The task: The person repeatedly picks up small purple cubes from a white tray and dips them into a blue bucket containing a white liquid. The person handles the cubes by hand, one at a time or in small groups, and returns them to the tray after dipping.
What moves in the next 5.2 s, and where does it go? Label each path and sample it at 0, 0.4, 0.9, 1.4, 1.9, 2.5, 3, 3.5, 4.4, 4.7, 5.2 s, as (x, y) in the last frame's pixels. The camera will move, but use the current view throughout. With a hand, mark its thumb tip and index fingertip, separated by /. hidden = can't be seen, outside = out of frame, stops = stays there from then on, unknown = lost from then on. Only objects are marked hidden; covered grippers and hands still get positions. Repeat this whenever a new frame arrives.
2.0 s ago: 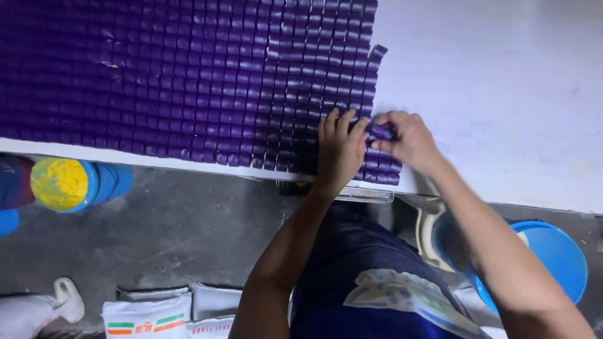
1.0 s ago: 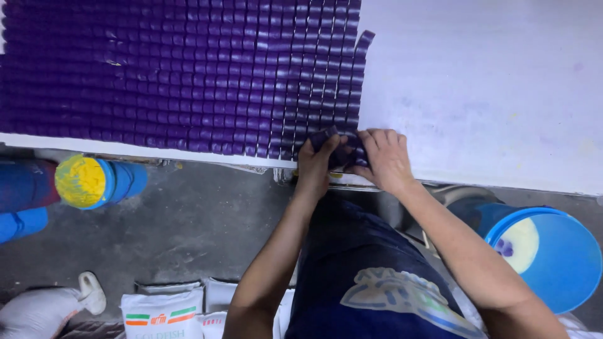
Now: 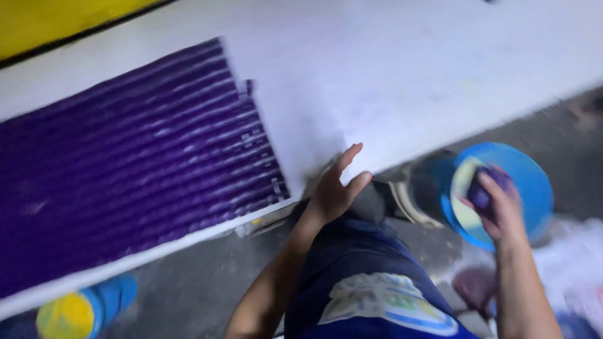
bunch of purple cubes: (486, 188) (458, 211) hidden hidden hidden hidden hidden hidden hidden hidden hidden
bunch of purple cubes: hidden hidden hidden (197, 56) (214, 40) (199, 102) (188, 121) (198, 132) (169, 178) (181, 176) (409, 164)
left hand: (366, 174)/(360, 146) (241, 163)/(231, 148) (231, 157)/(211, 141) (227, 159)/(211, 146) (200, 80)/(185, 58) (186, 93)/(187, 91) (155, 113)/(170, 106) (174, 137)/(180, 113) (151, 175)/(158, 175) (175, 177)/(171, 167) (404, 171)/(399, 136)
right hand: (481, 175)/(490, 165) (485, 150)/(500, 138) (254, 73)/(250, 73) (187, 62)/(191, 46) (215, 59)/(206, 41) (210, 88)/(207, 70) (176, 68)/(185, 63) (231, 113)/(225, 96) (234, 141)/(235, 125) (242, 103)/(248, 92) (420, 154)/(409, 133)

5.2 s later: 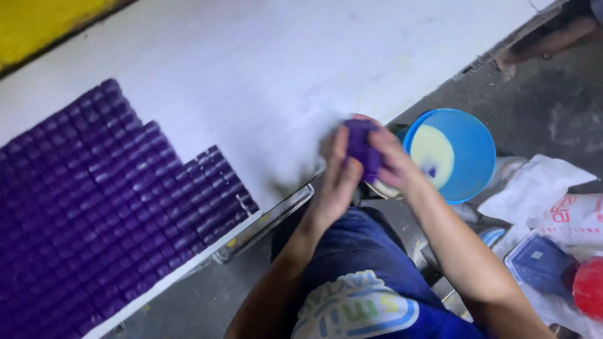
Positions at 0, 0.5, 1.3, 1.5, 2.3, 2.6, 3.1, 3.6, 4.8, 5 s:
bunch of purple cubes: (362, 148) (433, 169) hidden hidden hidden hidden hidden hidden hidden hidden
bunch of purple cubes: hidden hidden (204, 169) (207, 169) (199, 203) (208, 200) (210, 183) (209, 209) (428, 171) (428, 171)
left hand: (356, 156)/(344, 123) (315, 164)/(299, 145) (192, 198)/(180, 182) (189, 195)/(179, 180) (170, 205)/(166, 197) (177, 204)/(173, 197) (151, 209)/(160, 192) (152, 226)/(145, 212) (291, 186)/(265, 169) (288, 181)/(264, 161)
right hand: (370, 135)/(355, 118) (467, 163)/(454, 175) (213, 171)/(206, 150) (188, 174)/(189, 155) (187, 188)/(187, 168) (224, 203)/(210, 182) (187, 210)/(180, 178) (231, 238)/(226, 208) (433, 149)/(435, 148) (436, 137)/(436, 138)

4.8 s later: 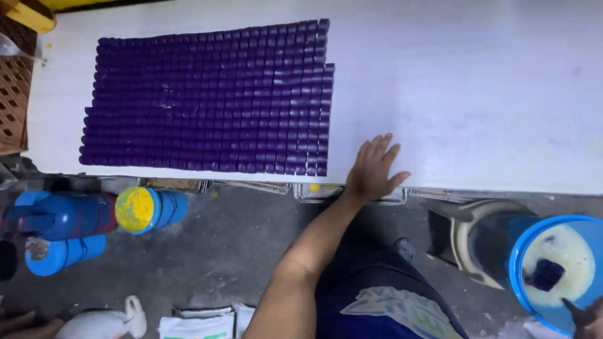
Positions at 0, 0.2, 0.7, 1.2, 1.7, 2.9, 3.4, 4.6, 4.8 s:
bunch of purple cubes: hidden hidden hidden (317, 27) (323, 13) (282, 82) (281, 90) (273, 107) (270, 107)
left hand: (409, 173)/(397, 146) (408, 169)/(399, 141) (296, 117)/(287, 91) (293, 118)/(287, 96) (261, 48)/(272, 47) (257, 69)/(267, 62) (266, 80)/(272, 74) (244, 94)/(268, 76) (252, 95)/(271, 83)
right hand: (568, 257)/(571, 258) (587, 244)/(587, 245) (331, 54)/(327, 45) (309, 34)/(312, 20) (311, 23)/(315, 7) (299, 43)/(313, 34) (318, 87)/(319, 74) (324, 75)/(335, 65) (258, 91)/(268, 78)

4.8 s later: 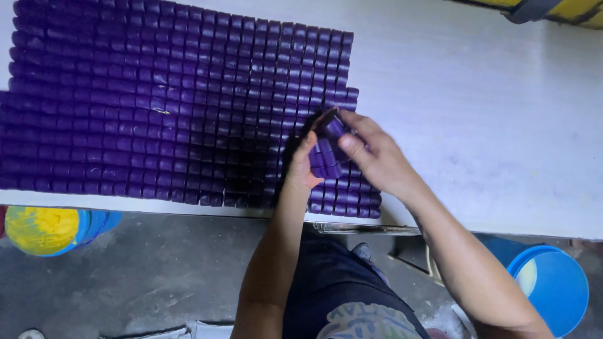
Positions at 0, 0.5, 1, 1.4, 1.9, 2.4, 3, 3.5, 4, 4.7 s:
bunch of purple cubes: (329, 146) (305, 152) (367, 159) (495, 232) (547, 305) (526, 284) (526, 284) (526, 284) (526, 284) hidden
bunch of purple cubes: hidden hidden hidden hidden hidden (393, 189) (363, 177) (359, 179) (331, 201) (282, 163)
left hand: (312, 131)/(327, 113) (283, 130)/(300, 127) (359, 144)/(380, 125) (530, 233)/(521, 211) (546, 302)/(531, 260) (361, 209)/(349, 187) (349, 181)/(347, 168) (348, 170)/(343, 155) (341, 187)/(331, 175) (280, 157)/(281, 139)
right hand: (341, 137)/(339, 114) (346, 165)/(352, 140) (422, 146)/(433, 134) (524, 230)/(504, 219) (566, 299)/(560, 296) (516, 246)/(525, 230) (357, 190)/(358, 164) (366, 180)/(371, 153) (356, 217)/(364, 194) (329, 34)/(342, 11)

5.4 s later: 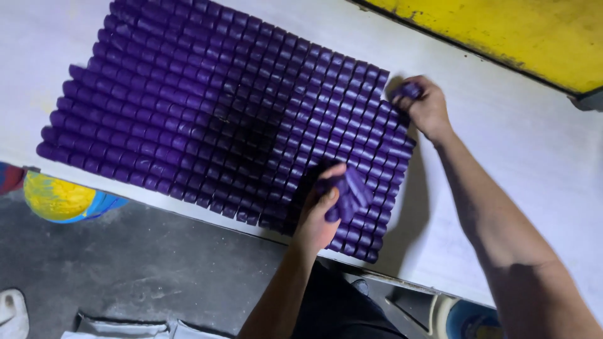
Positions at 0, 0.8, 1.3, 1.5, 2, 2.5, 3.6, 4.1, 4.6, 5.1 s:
bunch of purple cubes: (345, 195) (336, 177) (404, 190) (474, 249) outside outside stops
bunch of purple cubes: hidden hidden hidden hidden hidden hidden (386, 144) (356, 169) (347, 179) (346, 180)
left hand: (337, 187)/(344, 162) (315, 152)/(332, 134) (408, 187)/(400, 158) (511, 279)/(491, 230) (496, 310)/(506, 274) (458, 289)/(469, 261) (366, 145)/(372, 130) (365, 144)/(361, 138) (359, 158)/(351, 155) (354, 164)/(352, 152)
right hand: (396, 97)/(405, 81) (377, 127)/(385, 107) (429, 187)/(438, 163) (505, 248)/(481, 232) outside outside (377, 158)/(388, 141) (385, 141)/(391, 130) (365, 180)/(372, 165) (396, 159)/(402, 147)

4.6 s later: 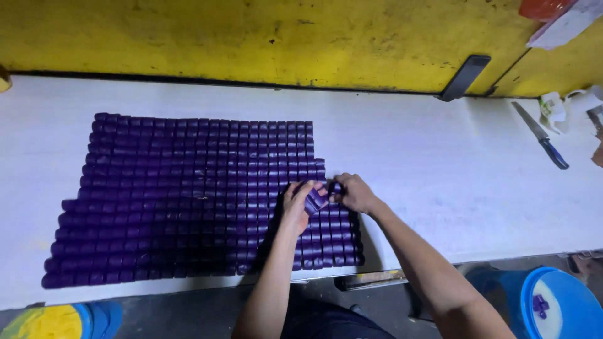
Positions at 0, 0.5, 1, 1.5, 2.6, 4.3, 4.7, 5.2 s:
bunch of purple cubes: (315, 200) (313, 198) (310, 208) (317, 214) (309, 216) hidden hidden hidden
left hand: (316, 180)/(310, 181) (312, 182)/(309, 177) (313, 195)/(313, 187) (309, 203)/(314, 188) (289, 212)/(308, 197) (325, 244)/(307, 217) (281, 211)/(269, 188) (280, 211)/(268, 186)
right hand: (331, 199)/(331, 185) (341, 169)/(343, 161) (335, 221)/(330, 205) (338, 201)/(338, 186) (331, 266)/(340, 227) (505, 272)/(514, 263) (323, 159)/(324, 147) (291, 133)/(294, 120)

